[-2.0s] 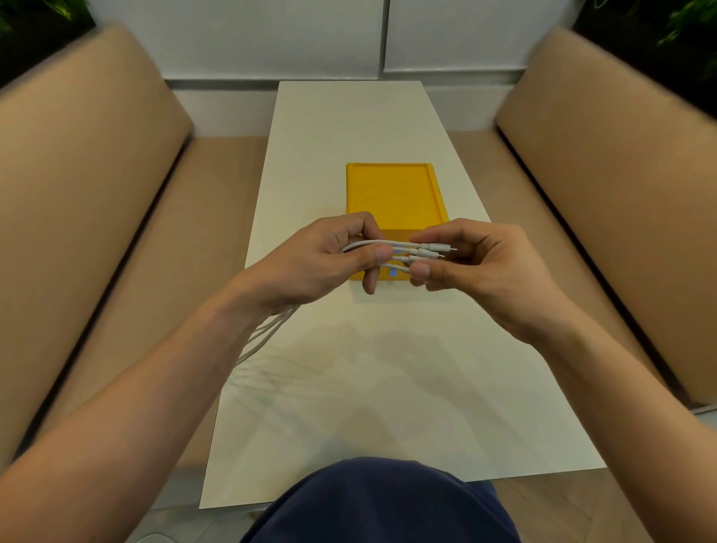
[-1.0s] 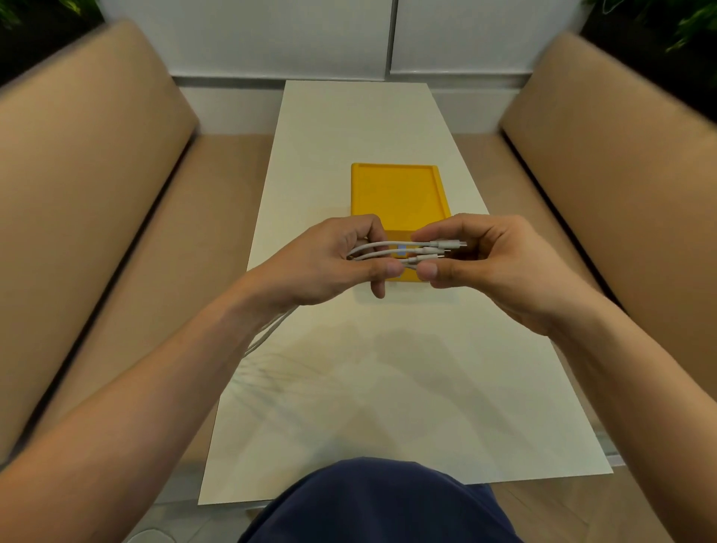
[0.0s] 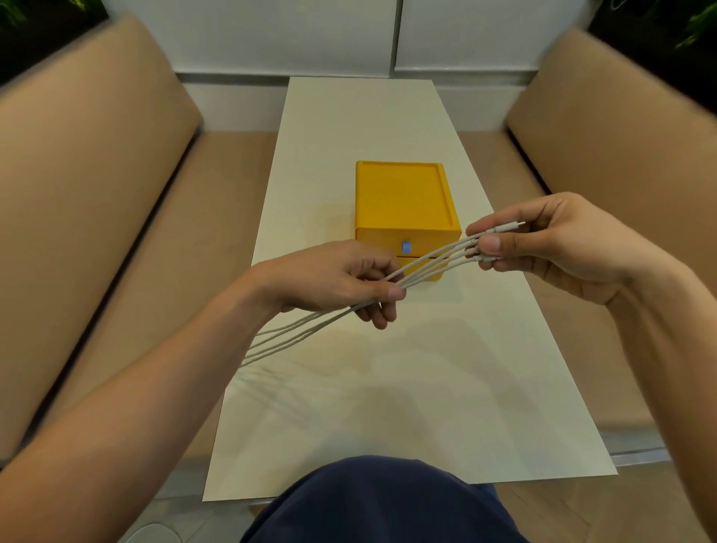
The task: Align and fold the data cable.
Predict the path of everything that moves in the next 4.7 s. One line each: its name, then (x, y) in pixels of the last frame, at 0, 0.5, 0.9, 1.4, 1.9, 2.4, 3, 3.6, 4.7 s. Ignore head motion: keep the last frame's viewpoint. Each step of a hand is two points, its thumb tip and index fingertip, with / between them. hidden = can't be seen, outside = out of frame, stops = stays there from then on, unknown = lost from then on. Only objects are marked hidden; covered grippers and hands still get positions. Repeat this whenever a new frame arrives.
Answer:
bundle of white data cables: (409, 279) (412, 294) (403, 291) (414, 293) (417, 271) (424, 277) (417, 265) (409, 282) (428, 267)
left hand: (399, 287)/(395, 298) (399, 309)/(397, 323) (395, 294)/(387, 313) (409, 308)/(411, 315) (409, 281)/(412, 291) (407, 290)/(416, 297) (400, 278)/(400, 273) (399, 283)/(403, 293) (424, 281)/(426, 287)
right hand: (489, 248)/(469, 236) (490, 254)/(474, 239) (420, 290)/(401, 232) (429, 275)/(443, 294) (479, 236)/(489, 256) (496, 227)/(507, 249) (514, 220)/(512, 235) (410, 281)/(402, 286) (460, 241)/(478, 244)

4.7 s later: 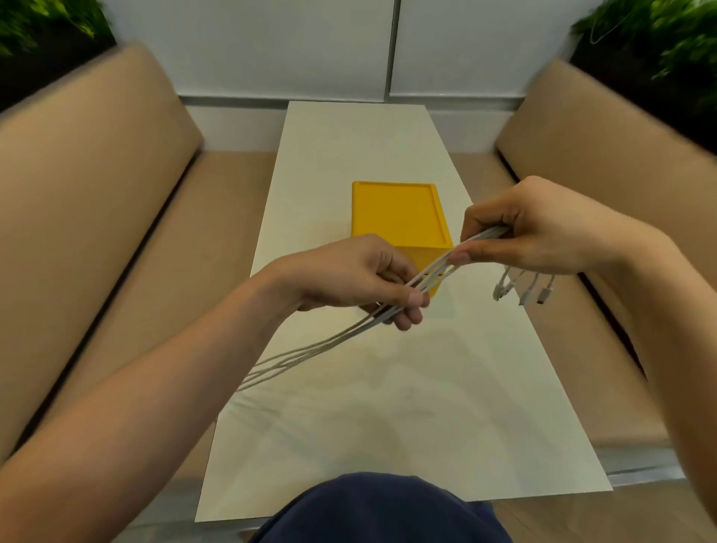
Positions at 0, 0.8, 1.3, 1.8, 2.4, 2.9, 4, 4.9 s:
bundle of white data cables: (421, 283) (406, 286) (403, 291) (407, 285) (396, 292) (430, 266) (397, 304) (418, 272)
left hand: (418, 297)/(420, 302) (396, 300)/(401, 311) (388, 309)/(396, 314) (395, 301)/(399, 308) (393, 300)/(396, 304) (429, 278)/(420, 281) (395, 322)/(396, 322) (404, 286)/(402, 292)
right hand: (451, 259)/(469, 261) (449, 274)/(456, 290) (428, 271)/(451, 288) (456, 237)/(481, 251) (404, 277)/(421, 298) (439, 243)/(472, 257) (406, 296)/(423, 312) (456, 218)/(486, 248)

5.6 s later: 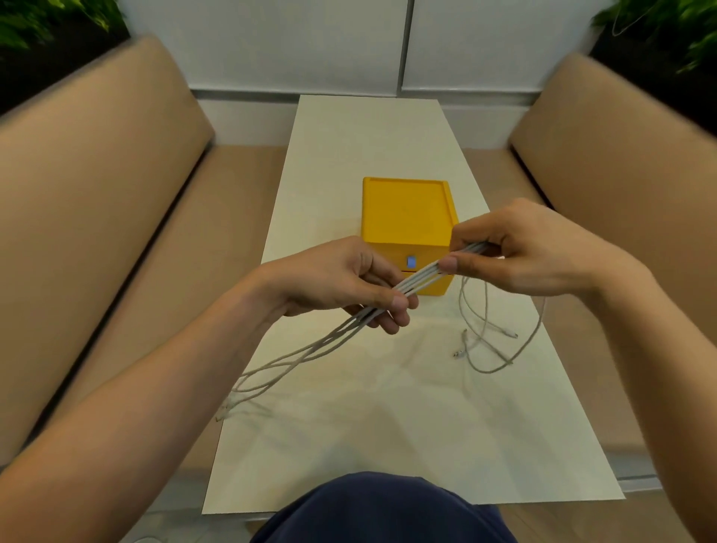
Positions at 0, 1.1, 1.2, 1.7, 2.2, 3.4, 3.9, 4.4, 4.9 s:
bundle of white data cables: (417, 281) (413, 271) (415, 272) (421, 258) (419, 261) (424, 217) (381, 315) (383, 306) (392, 301)
left hand: (404, 302)/(411, 303) (417, 284)/(405, 283) (419, 287)/(403, 285) (418, 279)/(405, 264) (405, 292)/(379, 283) (390, 231)/(384, 247) (377, 319)/(373, 332) (371, 310)/(366, 312) (368, 307)/(374, 310)
right hand: (435, 257)/(460, 273) (423, 264)/(461, 277) (426, 263)/(465, 280) (438, 242)/(465, 260) (443, 239)/(457, 258) (474, 194)/(501, 182) (374, 321)/(376, 327) (396, 304)/(407, 319) (408, 295)/(422, 312)

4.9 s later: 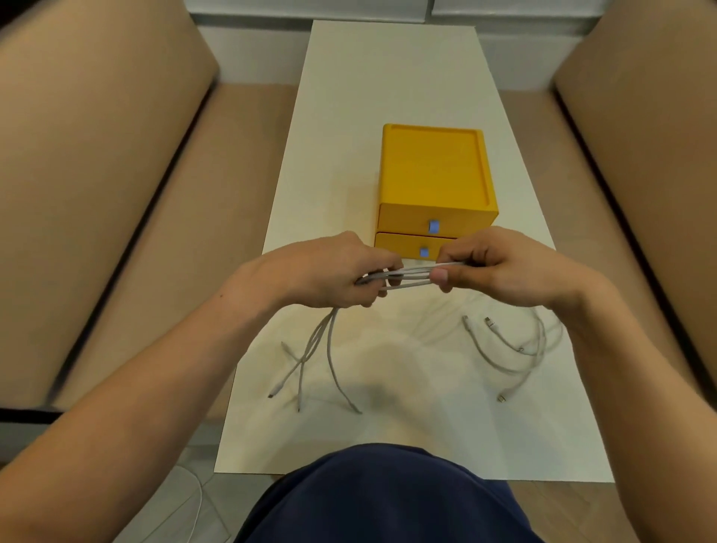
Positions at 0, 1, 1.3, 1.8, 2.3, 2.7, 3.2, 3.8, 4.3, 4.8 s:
bundle of white data cables: (412, 275) (407, 271) (409, 266) (418, 262) (419, 279) (453, 248) (386, 299) (408, 290) stops
left hand: (385, 281)/(391, 284) (376, 280)/(388, 270) (361, 275)/(371, 276) (378, 288)/(392, 282) (372, 311)/(382, 308) (391, 271)/(402, 285) (385, 305)/(380, 319) (388, 295)/(390, 306) (387, 308)/(363, 307) (371, 315)/(365, 305)
right hand: (432, 271)/(447, 291) (438, 255)/(450, 272) (440, 252)/(452, 269) (450, 248)/(462, 266) (454, 259)/(460, 274) (515, 226)/(531, 236) (386, 307)/(388, 317) (425, 282)/(440, 301) (430, 276)/(449, 295) (437, 269)/(450, 288)

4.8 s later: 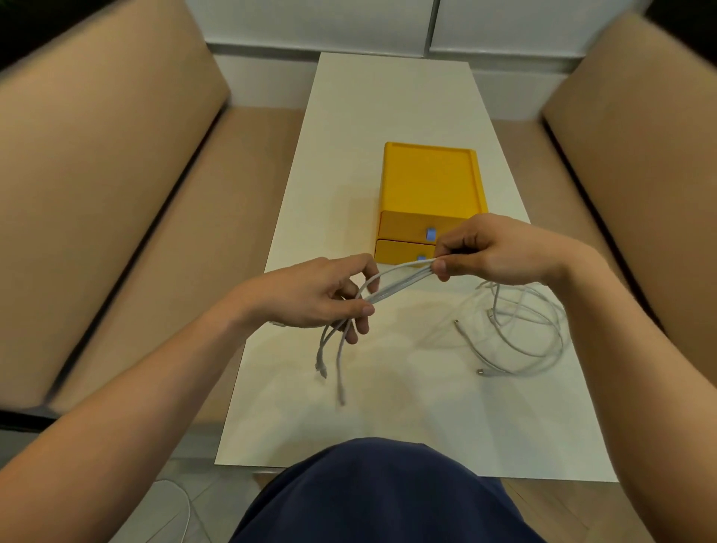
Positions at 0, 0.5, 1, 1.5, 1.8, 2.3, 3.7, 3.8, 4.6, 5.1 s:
bundle of white data cables: (409, 278) (407, 267) (383, 287) (393, 279) (393, 274) (387, 289) (380, 277) (379, 279) (395, 276) (386, 297)
left hand: (372, 305)/(368, 296) (358, 278)/(364, 291) (378, 297)/(369, 292) (362, 301)/(346, 301) (360, 296)/(374, 303) (369, 291)/(365, 316) (376, 283)/(356, 291) (372, 284)/(352, 292) (359, 294)/(349, 303) (383, 298)/(372, 313)
right hand: (433, 264)/(445, 281) (440, 262)/(447, 275) (390, 285)/(403, 297) (410, 271)/(421, 285) (408, 263)/(416, 277) (392, 280)/(393, 287) (387, 280)/(397, 286) (387, 283)/(407, 286) (419, 269)/(426, 285) (373, 292)/(373, 289)

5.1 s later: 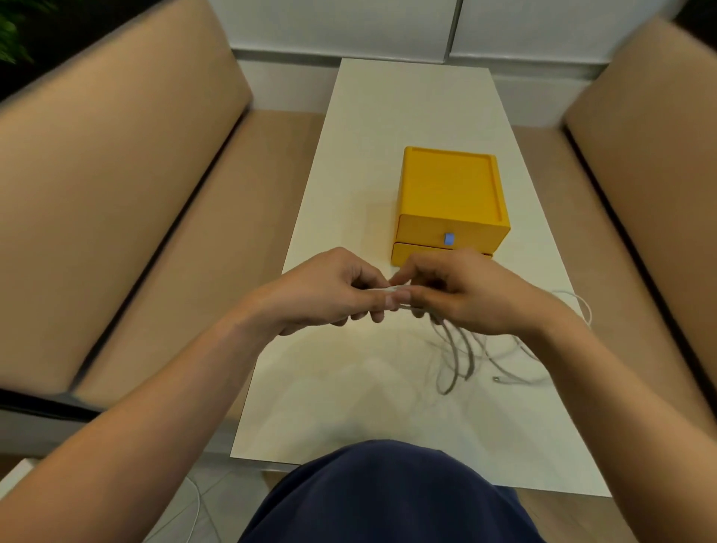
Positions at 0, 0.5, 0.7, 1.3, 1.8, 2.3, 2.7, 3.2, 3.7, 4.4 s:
bundle of white data cables: (406, 298) (396, 285) (395, 282) (399, 270) (406, 276) (405, 271) (399, 267) (398, 264) (398, 261) (396, 269)
left hand: (403, 299)/(391, 314) (388, 295)/(386, 286) (390, 296)/(384, 273) (384, 275)/(383, 262) (384, 274)/(381, 245) (378, 268)/(378, 252) (375, 281)/(378, 244) (384, 268)/(386, 248) (391, 267)/(386, 257) (401, 276)/(401, 287)
right hand: (393, 293)/(392, 290) (399, 293)/(398, 290) (405, 280)/(407, 290) (412, 264)/(403, 272) (418, 260)/(417, 274) (424, 263)/(396, 255) (411, 261)/(412, 285) (410, 260)/(410, 277) (404, 261)/(403, 271) (388, 274)/(416, 303)

